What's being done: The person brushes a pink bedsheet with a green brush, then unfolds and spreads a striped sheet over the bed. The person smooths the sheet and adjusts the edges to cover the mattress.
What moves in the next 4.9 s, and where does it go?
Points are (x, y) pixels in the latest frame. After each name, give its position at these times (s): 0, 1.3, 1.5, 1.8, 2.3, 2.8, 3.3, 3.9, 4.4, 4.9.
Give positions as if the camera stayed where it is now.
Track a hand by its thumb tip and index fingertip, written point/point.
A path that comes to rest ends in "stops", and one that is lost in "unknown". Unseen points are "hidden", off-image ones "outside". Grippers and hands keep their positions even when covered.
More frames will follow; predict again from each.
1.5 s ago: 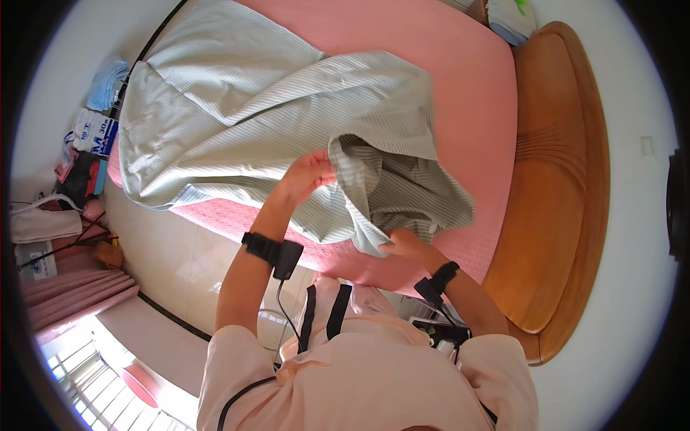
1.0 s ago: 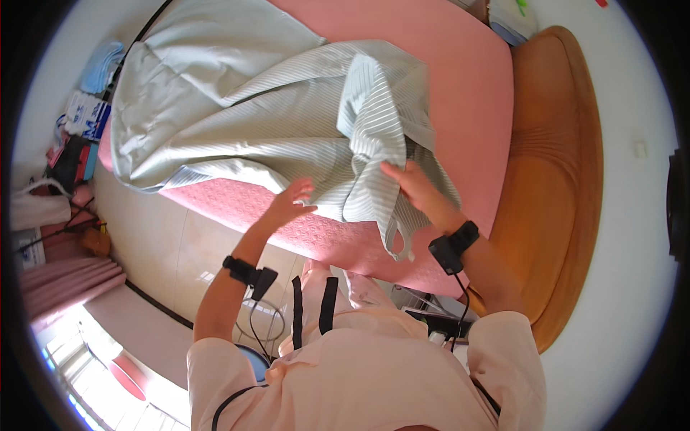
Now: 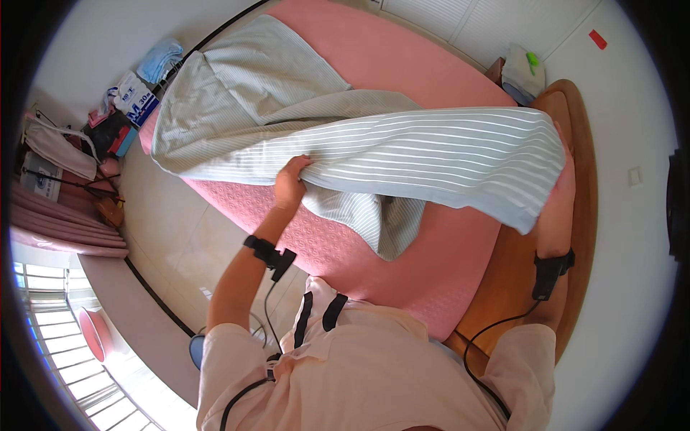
pale green striped sheet: (313, 135) (280, 127) (284, 141) (286, 142) (314, 143) (299, 148) (300, 156) (300, 151) (307, 159) (297, 148)
left hand: (300, 178)/(309, 160) (315, 131)/(316, 128) (311, 161)/(309, 161) (309, 174)/(307, 169) (298, 129)/(292, 122) (285, 219)/(277, 219) (321, 244)/(324, 242) (306, 237)/(312, 235) (259, 221)/(254, 222) (266, 244)/(268, 247)
right hand: (555, 132)/(541, 127) (522, 143)/(518, 137) (515, 166)/(509, 161) (517, 178)/(507, 178) (509, 147)/(501, 146) (405, 194)/(404, 194) (327, 232)/(331, 227) (423, 259)/(427, 255) (440, 295)/(441, 292) (446, 280)/(446, 278)

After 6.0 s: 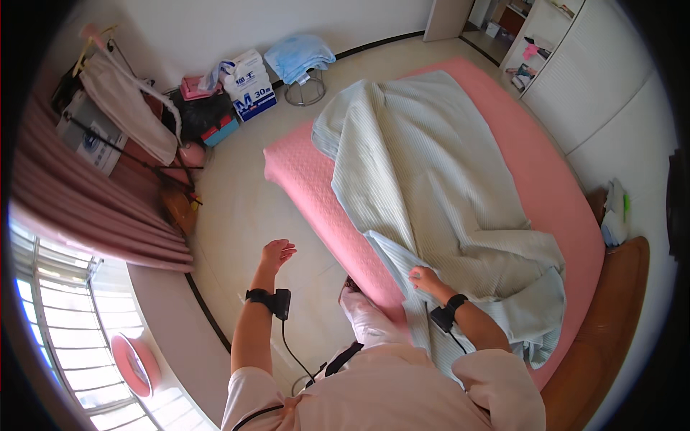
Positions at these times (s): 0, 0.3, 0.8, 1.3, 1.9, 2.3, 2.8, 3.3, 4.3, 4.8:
pale green striped sheet: (431, 199) (426, 184) (408, 166) (384, 134) (361, 127) (373, 134) (374, 150) (396, 127) (406, 153) (396, 139)
left hand: (285, 242)/(288, 242) (307, 184)/(306, 184) (317, 153)/(310, 154) (320, 126)/(323, 125) (286, 131)/(287, 129) (260, 172)/(260, 174) (316, 128)/(318, 109) (350, 109)/(361, 104) (324, 130)/(340, 118) (318, 107)/(324, 111)
right hand: (409, 279)/(411, 277) (389, 249)/(393, 245) (361, 234)/(367, 228) (330, 130)/(335, 121) (366, 73)/(368, 76) (449, 62)/(455, 75) (404, 101)/(410, 103) (373, 157)/(392, 147) (363, 125)/(362, 129) (359, 116)/(357, 121)

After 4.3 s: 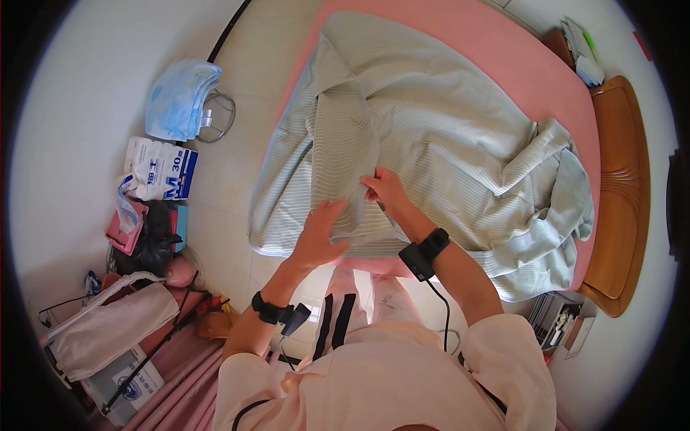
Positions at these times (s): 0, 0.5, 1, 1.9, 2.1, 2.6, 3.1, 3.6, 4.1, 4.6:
pale green striped sheet: (415, 156) (407, 160) (406, 160) (394, 167) (395, 165) (401, 160) (440, 186) (459, 186) (489, 198) (520, 201)
left hand: (340, 238)/(344, 206) (297, 203)/(303, 196) (301, 211)/(309, 197) (336, 224)/(331, 218) (326, 224)/(323, 216) (168, 131)/(175, 122) (266, 180)/(279, 184) (361, 255)/(348, 265) (415, 259)/(416, 262) (435, 239)/(431, 236)
right hand: (364, 177)/(363, 179) (357, 176)/(354, 180) (368, 221)/(367, 215) (347, 219)/(341, 220) (349, 231)/(347, 216) (385, 244)/(391, 227) (442, 275)/(445, 273) (476, 280)/(484, 263) (511, 263)/(517, 260) (548, 245)/(544, 251)

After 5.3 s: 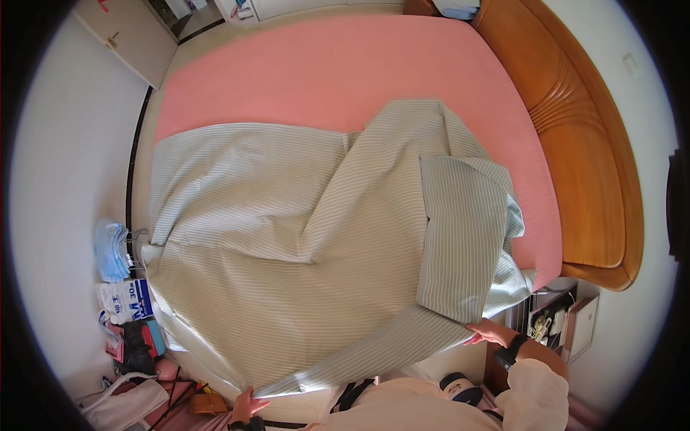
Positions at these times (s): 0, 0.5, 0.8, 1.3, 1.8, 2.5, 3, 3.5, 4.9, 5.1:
pale green striped sheet: (329, 237) (329, 180) (340, 175) (327, 212) (327, 212) (327, 212) (247, 272) (229, 284) (292, 205) (292, 205)
left hand: (252, 388)/(259, 388) (98, 83)/(108, 70) (175, 133)/(183, 115) (274, 344)/(265, 349) (276, 336)/(278, 333) (198, 344)/(204, 344) (166, 355)/(169, 354) (170, 340)/(169, 338) (118, 270)/(120, 265) (116, 242)/(118, 239)
right hand: (467, 326)/(464, 326) (466, 18)/(466, 13) (488, 51)/(478, 46) (470, 317)/(471, 318) (408, 319)/(409, 319) (283, 348)/(287, 349) (270, 346)/(274, 344) (276, 380)/(279, 380) (161, 311)/(163, 312) (154, 267)/(157, 268)

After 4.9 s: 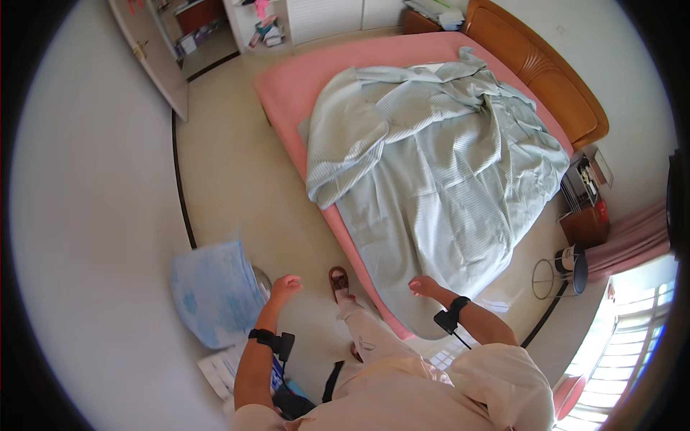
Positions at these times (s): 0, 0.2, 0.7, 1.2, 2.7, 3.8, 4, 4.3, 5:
pale green striped sheet: (431, 167) (431, 167) (431, 167) (426, 160) (385, 95) (369, 85) (375, 98) (395, 110) (415, 127)
left hand: (299, 286)/(297, 279) (282, 243)/(283, 239) (244, 167)/(246, 168) (281, 107)/(283, 109) outside outside outside/(261, 3) (285, 51)/(287, 52) (310, 75)/(314, 81)
right hand: (410, 286)/(410, 286) (389, 230)/(389, 232) (368, 154)/(382, 160) (362, 150)/(372, 148) (269, 71)/(278, 68) (304, 119)/(299, 119) (306, 107)/(304, 108) (309, 84)/(308, 87) (331, 147)/(327, 150)

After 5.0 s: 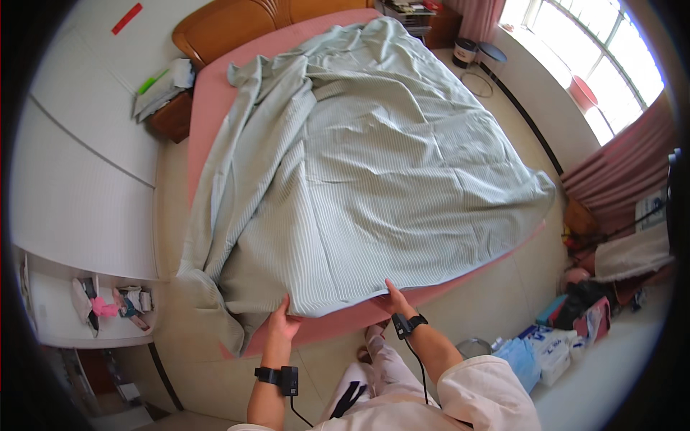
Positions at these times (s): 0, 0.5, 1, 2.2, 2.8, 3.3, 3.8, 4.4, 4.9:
pale green striped sheet: (350, 167) (369, 148) (377, 194) (352, 176) (349, 199) (358, 228) (366, 237) (361, 227) (328, 228)
left hand: (286, 296)/(290, 289) (336, 288)/(324, 269) (383, 315)/(378, 313) (303, 286)/(294, 284) (292, 351)/(289, 354) (363, 317)/(365, 318) (378, 328)/(376, 328) (365, 339)/(364, 339) (269, 362)/(275, 368)
right hand: (388, 278)/(379, 282) (551, 171)/(542, 159) (474, 270)/(471, 270) (389, 290)/(392, 272) (405, 295)/(404, 282) (461, 277)/(461, 281) (482, 278)/(483, 279) (469, 291)/(469, 291) (431, 283)/(432, 284)

